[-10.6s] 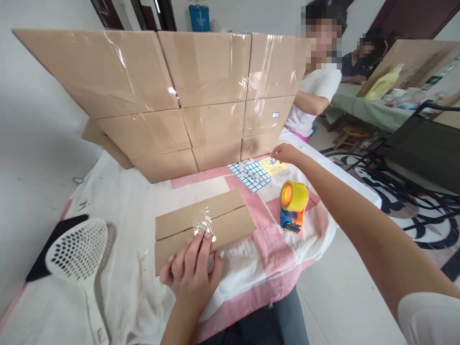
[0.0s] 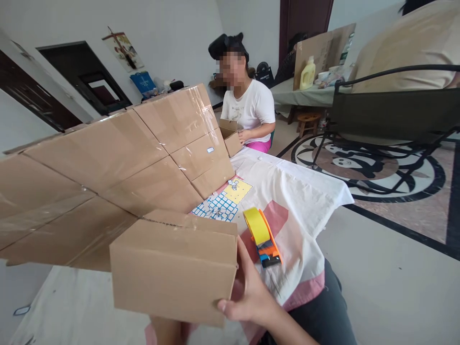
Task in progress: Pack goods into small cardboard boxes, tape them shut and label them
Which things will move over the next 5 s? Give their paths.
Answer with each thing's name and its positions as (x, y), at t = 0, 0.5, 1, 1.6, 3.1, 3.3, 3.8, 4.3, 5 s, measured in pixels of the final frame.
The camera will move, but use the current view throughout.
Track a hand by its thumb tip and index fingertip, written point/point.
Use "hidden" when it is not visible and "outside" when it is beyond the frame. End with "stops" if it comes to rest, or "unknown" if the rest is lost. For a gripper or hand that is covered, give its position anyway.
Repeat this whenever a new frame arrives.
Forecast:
small cardboard box: (176, 268) (187, 235) (259, 160) (244, 156) (244, 156) (244, 156) hidden hidden hidden
printed snack packet: hidden hidden hidden hidden (50, 261) (34, 281) (124, 314) outside outside
right hand: (225, 303)/(229, 234) (219, 282)/(238, 215) (260, 203)/(300, 164) (257, 182)/(268, 160) (39, 288)/(49, 276) (15, 316)/(14, 314) (108, 331)/(124, 307) outside outside

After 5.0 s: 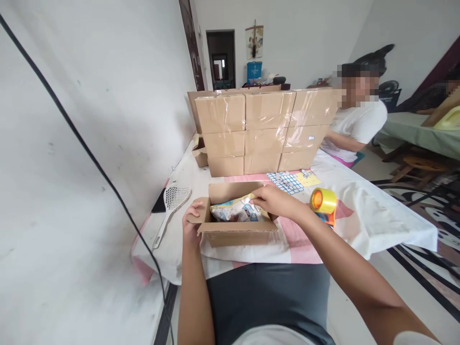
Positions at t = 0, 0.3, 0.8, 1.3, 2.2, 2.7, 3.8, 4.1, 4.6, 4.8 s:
small cardboard box: (237, 218) (237, 219) (237, 221) (238, 220) (245, 218) (250, 215) (252, 208) (252, 206) (254, 207) (247, 213)
printed snack packet: (236, 209) (237, 197) (240, 223) (238, 221) (246, 217) (245, 217) (252, 207) (251, 206) (247, 209) (248, 215)
small cardboard scrap: hidden hidden hidden hidden hidden hidden (197, 205) (206, 195) (218, 182) (218, 182)
left hand: (200, 217)/(197, 219) (201, 217)/(197, 219) (204, 216)/(193, 199) (213, 217)/(213, 209) (226, 226)/(225, 209) (215, 216)/(219, 217) (201, 209)/(201, 212) (196, 183)/(195, 184) (229, 220)/(227, 192) (232, 224)/(229, 207)
right hand: (253, 202)/(262, 208) (261, 195)/(262, 201) (278, 199)/(267, 191) (264, 215)/(255, 201) (273, 209)/(269, 193) (277, 208)/(275, 195) (283, 212)/(282, 198) (283, 213)/(283, 200) (278, 212)/(280, 199) (272, 210)/(273, 196)

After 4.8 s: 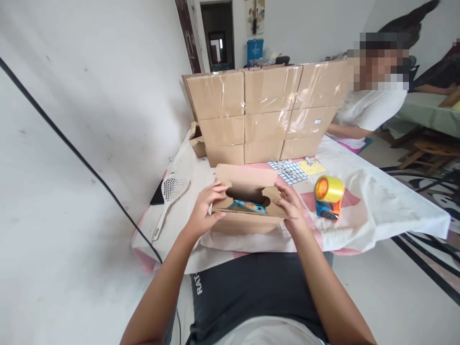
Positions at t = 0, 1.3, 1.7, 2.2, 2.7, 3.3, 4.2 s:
small cardboard box: (247, 202) (250, 215) (251, 209) (250, 196) (252, 187) (252, 189) (255, 192)
tape dispenser with yellow roll: (328, 197) (328, 197) (328, 197) (328, 197) (328, 197) (326, 195) (316, 212)
left hand: (231, 215)/(228, 197) (220, 205)/(224, 201) (259, 224)/(248, 198) (252, 211)/(248, 188) (258, 198)/(252, 179) (259, 197)/(253, 179) (289, 209)/(283, 179)
right hand: (275, 199)/(275, 184) (273, 200)/(261, 198) (275, 196)/(263, 191) (274, 190)/(268, 173) (282, 183)/(275, 179) (324, 185)/(327, 186) (338, 206)/(326, 205)

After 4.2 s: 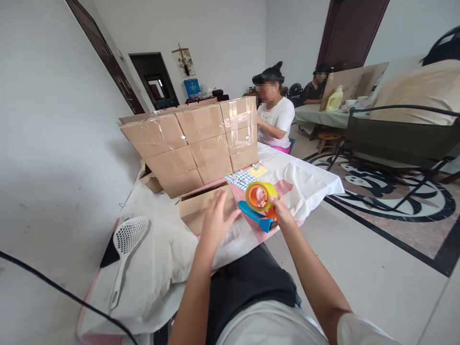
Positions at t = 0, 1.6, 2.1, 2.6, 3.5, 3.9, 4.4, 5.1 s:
tape dispenser with yellow roll: (259, 205) (252, 208) (260, 193) (329, 284) (254, 258) (263, 190) stops
strip of clear tape: hidden hidden (258, 228) (203, 255) (215, 237) (220, 228) (224, 222) (235, 182)
left hand: (237, 210)/(227, 188) (252, 226)/(255, 229) (254, 231)/(259, 239) (197, 257)/(201, 257) (259, 255)/(233, 220) (222, 233)/(223, 224) (220, 239)/(210, 222) (203, 234)/(207, 239)
right hand: (266, 195)/(262, 197) (264, 197)/(258, 211) (276, 172)/(266, 176) (333, 236)/(351, 290) (260, 223)/(248, 238) (266, 172)/(262, 183) (234, 215)/(233, 211) (232, 186)/(234, 190)

